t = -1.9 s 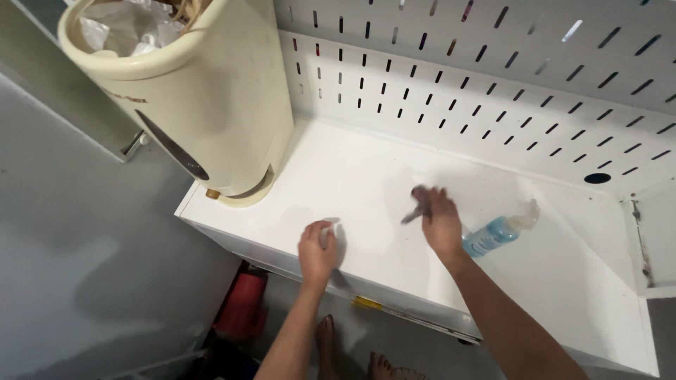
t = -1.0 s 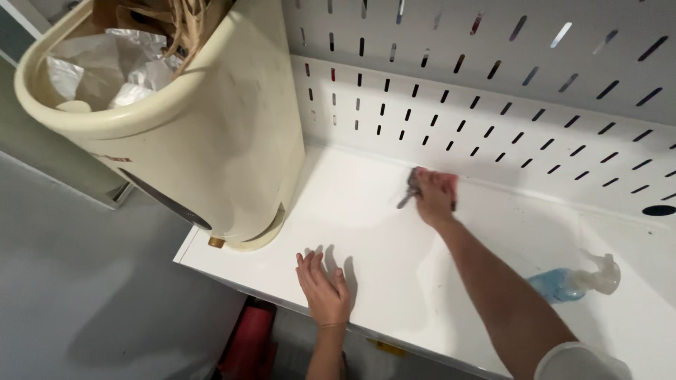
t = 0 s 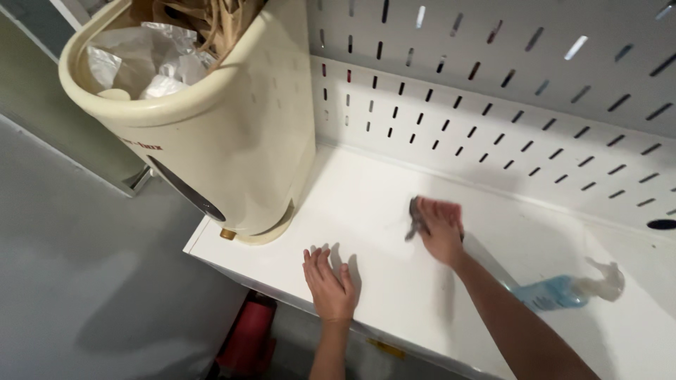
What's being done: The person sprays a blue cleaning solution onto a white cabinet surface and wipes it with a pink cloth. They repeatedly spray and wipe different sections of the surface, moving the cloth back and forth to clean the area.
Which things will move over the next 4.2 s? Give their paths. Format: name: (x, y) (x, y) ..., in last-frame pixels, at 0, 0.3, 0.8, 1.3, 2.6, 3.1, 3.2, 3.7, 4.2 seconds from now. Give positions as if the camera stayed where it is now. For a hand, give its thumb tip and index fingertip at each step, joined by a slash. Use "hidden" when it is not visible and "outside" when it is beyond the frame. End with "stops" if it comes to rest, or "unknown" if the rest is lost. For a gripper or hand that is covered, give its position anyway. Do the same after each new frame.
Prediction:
pink and gray cleaning cloth: (436, 214) (416, 184) (382, 207) (414, 214) (400, 173) (330, 185) (320, 202) (375, 236) (409, 286)
left hand: (343, 263)/(326, 251) (341, 263)/(322, 252) (341, 261)/(321, 249) (338, 260)/(319, 248) (335, 261)/(315, 249) (339, 264)/(313, 252) (340, 265)/(311, 252) (328, 257)/(304, 244) (319, 257)/(302, 242)
right hand: (419, 229)/(421, 203) (390, 184)/(404, 165) (362, 223)/(360, 200) (391, 229)/(392, 202) (373, 180)/(383, 158) (313, 207)/(309, 190) (301, 227)/(296, 207) (357, 259)/(353, 245) (387, 312)/(385, 280)

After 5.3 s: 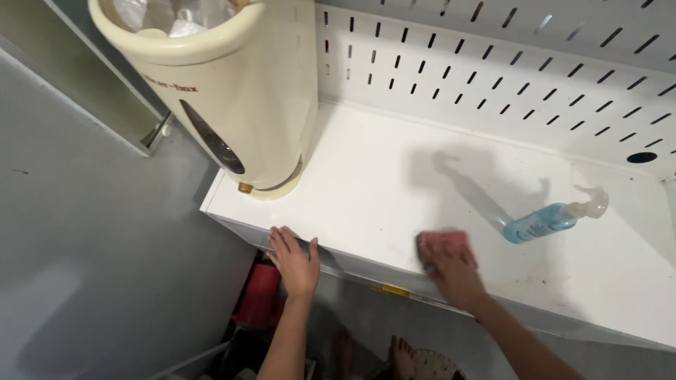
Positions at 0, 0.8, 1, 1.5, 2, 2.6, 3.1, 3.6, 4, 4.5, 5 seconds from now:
pink and gray cleaning cloth: (445, 247) (386, 219) (372, 216) (358, 147) (333, 165) (330, 233) (401, 230) (331, 208) (356, 269) (424, 234) (408, 184)
left hand: (315, 239)/(281, 226) (307, 240)/(276, 227) (300, 236)/(266, 225) (298, 232)/(270, 223) (300, 230)/(272, 221) (278, 229)/(264, 217) (309, 236)/(275, 225) (289, 233)/(278, 226) (295, 221)/(286, 206) (382, 223)/(369, 201) (374, 214)/(352, 196)
right hand: (430, 271)/(423, 245) (387, 224)/(376, 216) (362, 236)/(351, 213) (344, 163)/(341, 136) (331, 186)/(312, 172) (335, 256)/(311, 246) (400, 221)/(407, 217) (342, 224)/(343, 216) (354, 263)/(345, 256) (409, 257)/(404, 229) (393, 204)/(388, 180)

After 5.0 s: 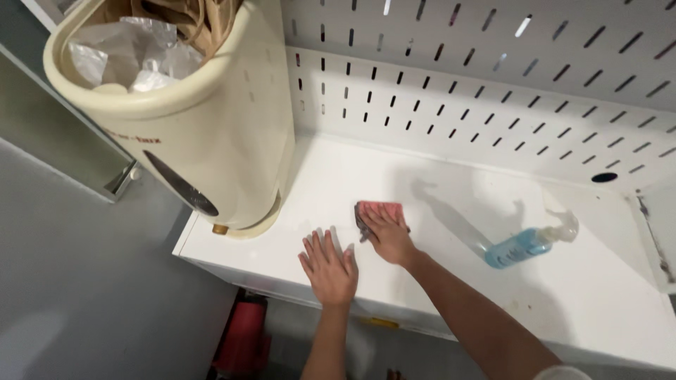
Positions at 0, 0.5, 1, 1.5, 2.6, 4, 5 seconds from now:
pink and gray cleaning cloth: (381, 215) (371, 165) (445, 177) (401, 181) (454, 226) (445, 265) (418, 233)
blue spray bottle: (524, 247) (524, 247) (524, 247) (524, 247) (524, 247) (502, 257) (491, 259)
left hand: (348, 249)/(325, 231) (348, 249)/(323, 232) (351, 252)/(326, 235) (349, 252)/(327, 234) (367, 295)/(362, 278) (451, 280)/(437, 278) (421, 245)/(411, 243)
right hand: (368, 235)/(362, 212) (359, 175)/(359, 153) (432, 179)/(440, 170) (388, 192)/(389, 171) (459, 235)/(456, 218) (500, 218)/(514, 204) (483, 210)/(505, 213)

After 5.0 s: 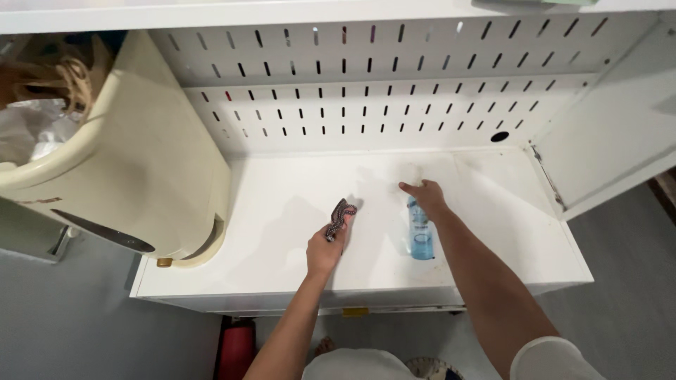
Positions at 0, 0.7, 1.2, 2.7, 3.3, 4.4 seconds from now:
pink and gray cleaning cloth: (340, 217) (352, 224) (352, 226) (346, 237) (379, 235) (347, 233)
blue spray bottle: (420, 225) (428, 248) (423, 272) (441, 326) (490, 333) (460, 270)
left hand: (343, 227)/(339, 228) (355, 232)/(349, 234) (357, 236)/(356, 245) (353, 241)/(347, 246) (384, 243)/(380, 248) (353, 239)/(351, 246)
right hand: (400, 184)/(422, 182) (403, 205)/(414, 212) (392, 232)/(396, 237) (399, 295)/(399, 289) (458, 287)/(460, 289) (435, 228)/(441, 231)

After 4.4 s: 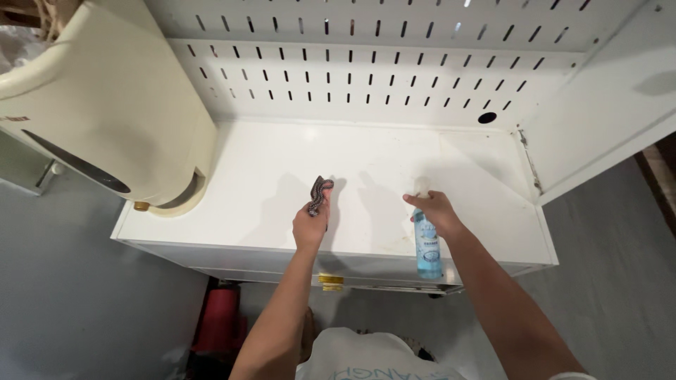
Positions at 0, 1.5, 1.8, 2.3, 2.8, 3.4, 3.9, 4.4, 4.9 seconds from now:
pink and gray cleaning cloth: (320, 196) (303, 185) (339, 192) (359, 198) (357, 220) (311, 235) (295, 195) (271, 140) (303, 133)
blue spray bottle: (427, 241) (429, 202) (507, 206) (501, 216) stops
left hand: (324, 202)/(323, 210) (306, 192)/(305, 200) (343, 199)/(341, 207) (363, 206)/(357, 211) (343, 231)/(350, 214) (287, 240)/(291, 221) (262, 208)/(251, 193) stops
right hand: (404, 196)/(412, 202) (425, 167)/(436, 159) (507, 177)/(537, 169) (501, 191)/(556, 171) (394, 237)/(395, 204) (312, 255)/(298, 232) (283, 210)/(278, 190) (250, 149)/(258, 130) (289, 139)/(295, 123)

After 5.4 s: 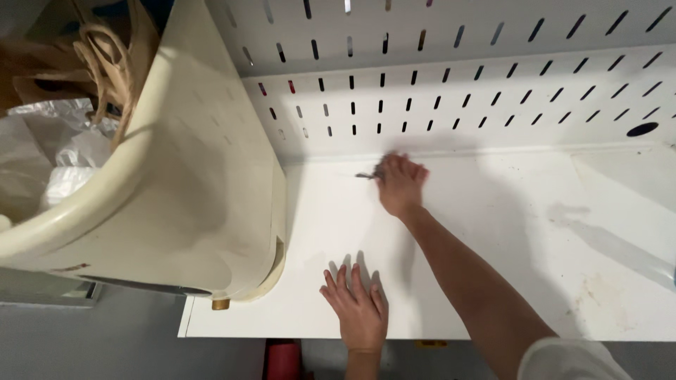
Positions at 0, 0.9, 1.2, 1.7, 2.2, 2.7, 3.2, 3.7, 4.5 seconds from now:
pink and gray cleaning cloth: (399, 170) (427, 224) (418, 175) (407, 253) (453, 203) (366, 203) (396, 208) (355, 167) (345, 260)
left hand: (373, 286)/(353, 266) (379, 288)/(351, 268) (378, 286)/(354, 267) (374, 287)/(352, 270) (351, 286)/(328, 268) (326, 284)/(302, 272) (322, 285)/(295, 272) (312, 283)/(285, 273) (313, 284)/(282, 273)
right hand: (379, 179)/(389, 157) (421, 243)/(413, 215) (403, 189)/(406, 166) (389, 276)/(382, 250) (448, 218)/(453, 196) (356, 226)/(350, 202) (392, 221)/(386, 207) (349, 173)/(349, 165) (342, 270)/(336, 270)

